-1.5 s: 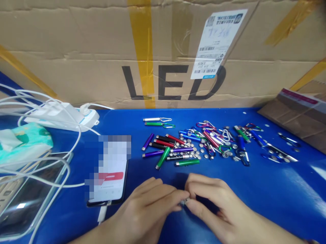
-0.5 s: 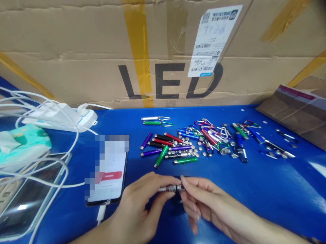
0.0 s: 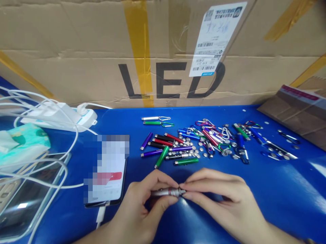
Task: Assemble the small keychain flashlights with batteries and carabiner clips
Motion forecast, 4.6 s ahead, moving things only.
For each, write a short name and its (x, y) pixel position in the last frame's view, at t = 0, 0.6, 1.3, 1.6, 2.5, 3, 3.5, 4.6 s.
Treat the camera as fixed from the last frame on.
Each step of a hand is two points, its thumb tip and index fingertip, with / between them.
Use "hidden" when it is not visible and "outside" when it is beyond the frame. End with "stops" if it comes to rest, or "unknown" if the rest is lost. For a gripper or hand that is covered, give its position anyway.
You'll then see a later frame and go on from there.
silver keychain flashlight: (167, 193) (181, 199) (174, 198) (169, 193) (180, 202) (170, 201) (172, 199) (176, 209)
left hand: (175, 195)/(179, 193) (171, 205)/(188, 206) (172, 197)/(187, 196) (174, 195)/(183, 192) (162, 203)/(183, 211) (177, 203)/(174, 197) (171, 200)/(174, 195) (176, 209)/(177, 213)
right hand: (183, 192)/(179, 193) (178, 215)/(192, 215) (185, 197)/(187, 211) (177, 196)/(179, 190) (184, 203)/(200, 224) (180, 200)/(182, 196) (186, 197)/(189, 213) (186, 233)/(187, 203)

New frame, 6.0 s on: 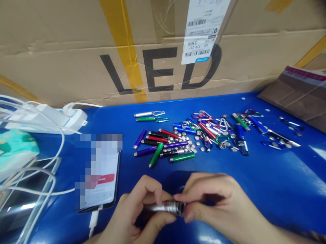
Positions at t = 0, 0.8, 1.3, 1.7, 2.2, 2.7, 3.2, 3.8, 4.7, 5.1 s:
silver keychain flashlight: (164, 207) (167, 223) (162, 190) hidden hidden (163, 151) (154, 145) (165, 163) (162, 166) (166, 213)
left hand: (170, 208)/(161, 208) (172, 222)/(180, 199) (149, 186)/(174, 188) unknown
right hand: (174, 212)/(174, 206) (191, 220)/(181, 237) unknown

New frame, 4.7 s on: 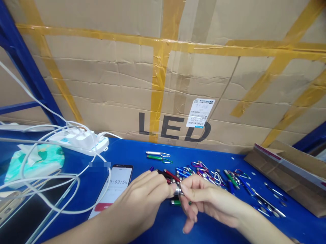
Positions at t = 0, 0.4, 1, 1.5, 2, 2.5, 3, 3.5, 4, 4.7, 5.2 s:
silver keychain flashlight: (177, 191) (179, 217) (179, 199) (172, 203) (176, 206) (172, 191) (171, 186) (179, 196) (163, 214) (160, 218) (159, 169)
silver carabiner clip: hidden hidden hidden hidden hidden hidden hidden hidden hidden (203, 176) (187, 167)
left hand: (162, 186)/(172, 200) (176, 216)/(174, 227) (167, 197)/(177, 211) (174, 206)/(176, 214) (170, 206)/(175, 224) (166, 193)/(169, 205) (176, 186)/(172, 190) (185, 198)/(186, 202) (166, 219)/(166, 217) (169, 212)/(171, 215) (172, 171)/(168, 176)
right hand: (182, 185)/(186, 210) (188, 216)/(198, 234) (182, 196)/(191, 226) (181, 213)/(190, 211) (176, 223)/(188, 209) (175, 187)/(178, 191) (186, 178)/(182, 177) (215, 165)/(214, 163) (229, 180)/(214, 174) (203, 179)/(202, 175) (186, 162)/(192, 172)

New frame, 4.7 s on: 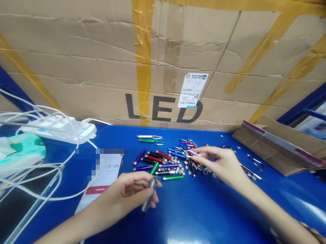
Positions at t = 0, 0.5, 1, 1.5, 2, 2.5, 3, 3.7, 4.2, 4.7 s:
silver keychain flashlight: (149, 195) (145, 148) (147, 158) (138, 156) (140, 171) (143, 163) (143, 172) (139, 164) (134, 187) (134, 189)
silver carabiner clip: (193, 153) (176, 145) (186, 175) (181, 164) (180, 163) (168, 167) (173, 161) (167, 162) (170, 182) (167, 180)
left hand: (158, 188)/(161, 190) (158, 150)/(155, 155) (175, 164)/(155, 165) (172, 161)/(144, 160) (170, 169)/(147, 175) (159, 164)/(150, 173) (158, 164)/(152, 179) (160, 162)/(148, 174) (162, 179)/(151, 207) (157, 180)/(150, 204)
right hand: (193, 156)/(192, 152) (173, 139)/(180, 149) (177, 163)/(170, 173) (177, 172)/(169, 165) (174, 164)/(167, 163) (168, 168)/(161, 164) (166, 161)/(160, 161) (167, 164)/(154, 165) (170, 183)/(173, 206) (168, 184)/(159, 197)

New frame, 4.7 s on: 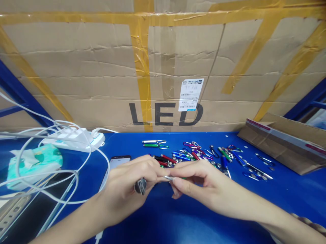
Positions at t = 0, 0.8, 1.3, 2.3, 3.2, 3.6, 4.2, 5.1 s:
silver keychain flashlight: (140, 186) (145, 166) (151, 163) (143, 179) (140, 171) (150, 164) (148, 165) (156, 183)
silver carabiner clip: (169, 178) (175, 154) (169, 165) (169, 175) (168, 174) (173, 154) (173, 160) (171, 184)
left hand: (160, 179)/(154, 197) (170, 173)/(151, 176) (169, 167)/(162, 167) (167, 171)/(167, 175) (165, 168)/(170, 173) (175, 171)/(167, 156) (167, 166)/(165, 156) (157, 174)/(174, 184)
right hand: (170, 182)/(163, 195) (181, 156)/(169, 157) (170, 165)/(161, 163) (171, 178)/(182, 200) (167, 177)/(178, 197) (174, 155)/(189, 178) (179, 166)/(162, 154) (167, 176)/(160, 191)

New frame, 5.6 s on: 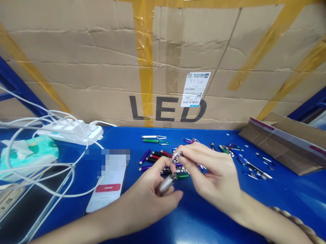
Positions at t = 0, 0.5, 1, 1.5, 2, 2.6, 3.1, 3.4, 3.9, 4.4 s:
silver keychain flashlight: (166, 184) (158, 172) (151, 148) (168, 135) (159, 140) (151, 145) stops
silver carabiner clip: (176, 159) (171, 163) (163, 142) (174, 139) (168, 143) (162, 146) stops
green flashlight body: (157, 172) (157, 172) (157, 172) (157, 172) (157, 172) (158, 172) (161, 187) (149, 192) (152, 207) (161, 204)
button cell battery: hidden hidden hidden hidden hidden hidden hidden hidden (188, 166) (174, 192)
left hand: (181, 191)/(176, 178) (166, 172)/(161, 162) (159, 148)/(155, 140) (177, 136)/(179, 136) unknown
right hand: (182, 158)/(172, 162) (176, 162)/(166, 167) (172, 151)/(164, 139) (172, 142)/(164, 139) (168, 138)/(168, 136) (238, 153)/(230, 149) (209, 179)/(200, 172) (196, 170)/(187, 168) (190, 166)/(188, 165) (181, 194)/(174, 194)

